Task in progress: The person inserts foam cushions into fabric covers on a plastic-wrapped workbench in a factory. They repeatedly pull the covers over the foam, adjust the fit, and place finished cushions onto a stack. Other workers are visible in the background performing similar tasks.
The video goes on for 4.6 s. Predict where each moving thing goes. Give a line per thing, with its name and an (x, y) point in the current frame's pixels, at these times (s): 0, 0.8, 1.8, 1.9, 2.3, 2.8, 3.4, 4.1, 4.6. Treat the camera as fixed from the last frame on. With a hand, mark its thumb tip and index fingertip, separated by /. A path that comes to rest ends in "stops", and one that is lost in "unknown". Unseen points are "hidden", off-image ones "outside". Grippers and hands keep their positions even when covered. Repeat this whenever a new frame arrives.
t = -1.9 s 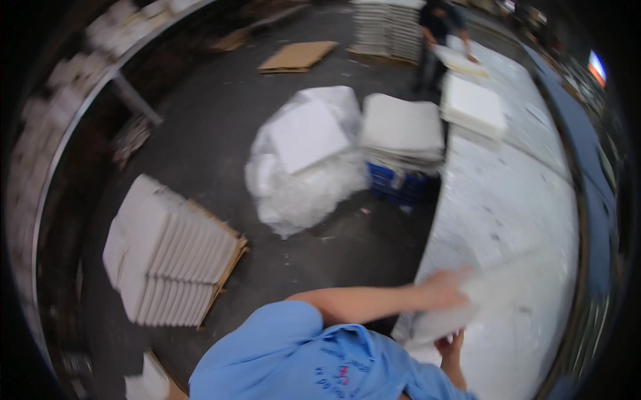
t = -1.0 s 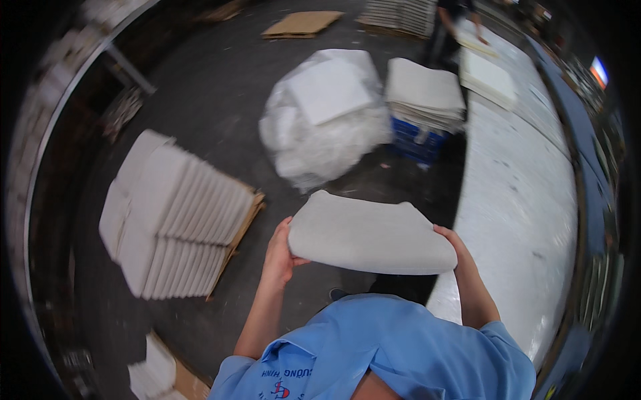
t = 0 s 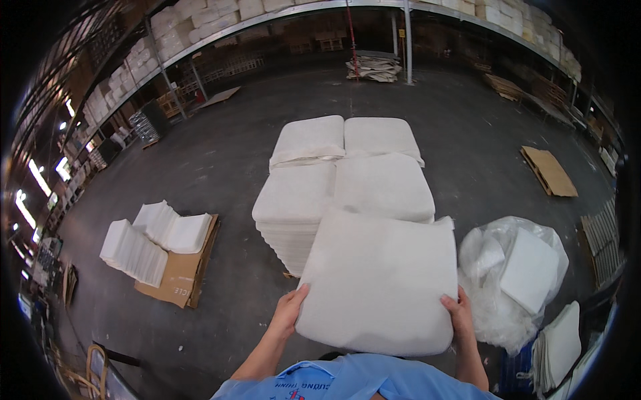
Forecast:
white fabric-covered cushion: (379, 282) (277, 171) (297, 187) (300, 188) (301, 188) (299, 190) (291, 191) hidden hidden
left hand: (305, 286)/(313, 292) (229, 193)/(233, 196) (263, 187)/(263, 193) (265, 187)/(265, 192) (267, 189)/(265, 192) (269, 187)/(265, 192) (268, 216)/(255, 216) (320, 360)/(319, 363) outside
right hand: (443, 298)/(447, 281) (319, 177)/(328, 171) (372, 225)/(371, 235) (373, 219)/(373, 228) (373, 216)/(378, 226) (373, 215)/(373, 228) (305, 199)/(306, 202) (288, 209)/(291, 206) outside

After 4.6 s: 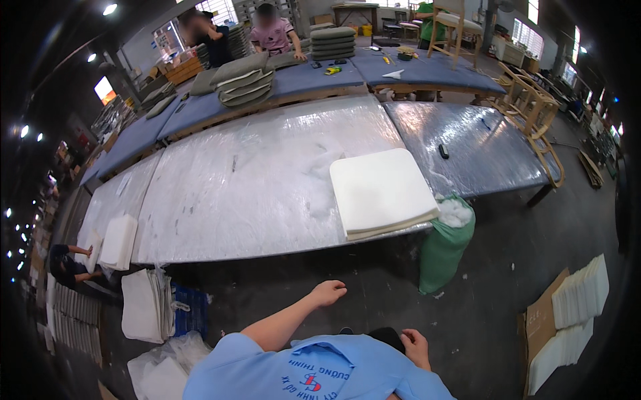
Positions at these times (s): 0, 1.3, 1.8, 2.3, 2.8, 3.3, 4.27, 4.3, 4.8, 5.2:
bare cream foam cushion: (382, 191) (363, 189) (257, 195) (267, 214) (261, 206) stops
white fiber stuffing wad: (320, 203) (320, 203) (320, 203) (320, 203) (315, 198) (310, 201) (291, 199) (292, 199) (289, 207) (269, 208)
left hand: (349, 291)/(347, 286) (323, 196)/(324, 202) (216, 207)/(220, 204) (228, 218)/(224, 211) (289, 199)/(293, 198) (301, 199)/(300, 203) (283, 186)/(287, 192) (282, 187)/(286, 193) (286, 198)/(286, 204) (266, 203)/(268, 209)
right hand: (405, 336)/(406, 332) (417, 190)/(415, 199) (306, 201)/(309, 205) (337, 207)/(349, 208) (319, 196)/(322, 198) (306, 187)/(306, 174) (291, 184)/(294, 183) (292, 183)/(294, 183) (288, 191)/(289, 191) (279, 191)/(278, 193)

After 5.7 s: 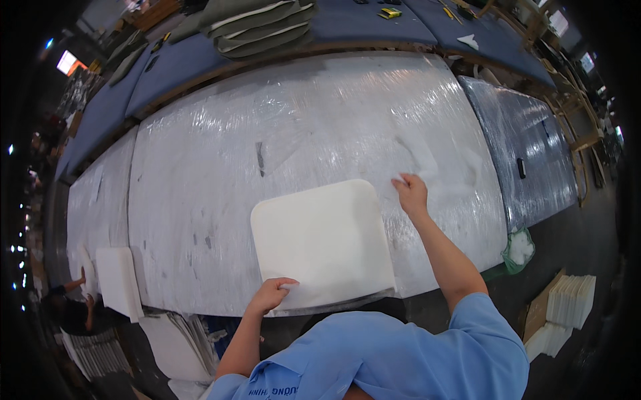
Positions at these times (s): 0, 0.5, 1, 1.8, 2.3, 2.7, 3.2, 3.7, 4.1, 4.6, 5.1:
white fiber stuffing wad: (292, 293) (297, 261) (346, 213) (343, 206) (284, 215) (250, 225) (239, 210) (236, 208) hidden hidden hidden
left hand: (288, 291)/(296, 286) (287, 273)/(300, 267) (352, 221)/(360, 214) (344, 219)/(352, 207) (293, 230)/(282, 215) (267, 244)/(254, 236) (275, 225)/(255, 215) (275, 227)/(256, 211) (278, 231)/(258, 213) (267, 216)/(257, 204) (278, 214)/(268, 201)
right hand: (391, 182)/(393, 177) (341, 216)/(346, 200) (352, 180)/(348, 183) (353, 177)/(349, 181) (315, 244)/(313, 243) (278, 223)/(281, 224) (273, 210)/(276, 202) (266, 225)/(259, 208) (259, 218)/(261, 214) (342, 195)/(347, 180) (350, 190)/(356, 182)

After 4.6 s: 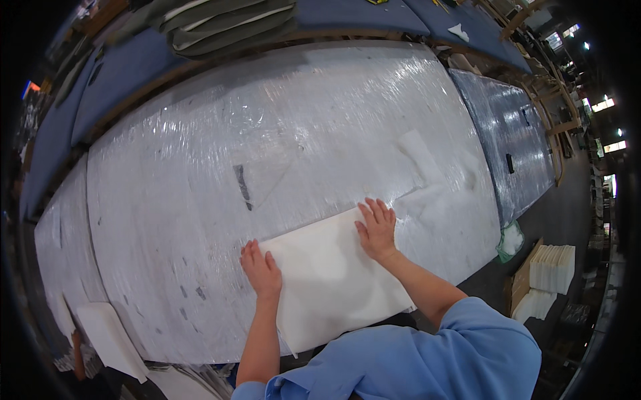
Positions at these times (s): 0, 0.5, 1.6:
left hand: (267, 255)/(252, 242) (278, 248)/(263, 234) (341, 394)/(335, 391)
right hand: (355, 223)/(358, 205) (357, 211)/(362, 200) (352, 304)/(343, 295)

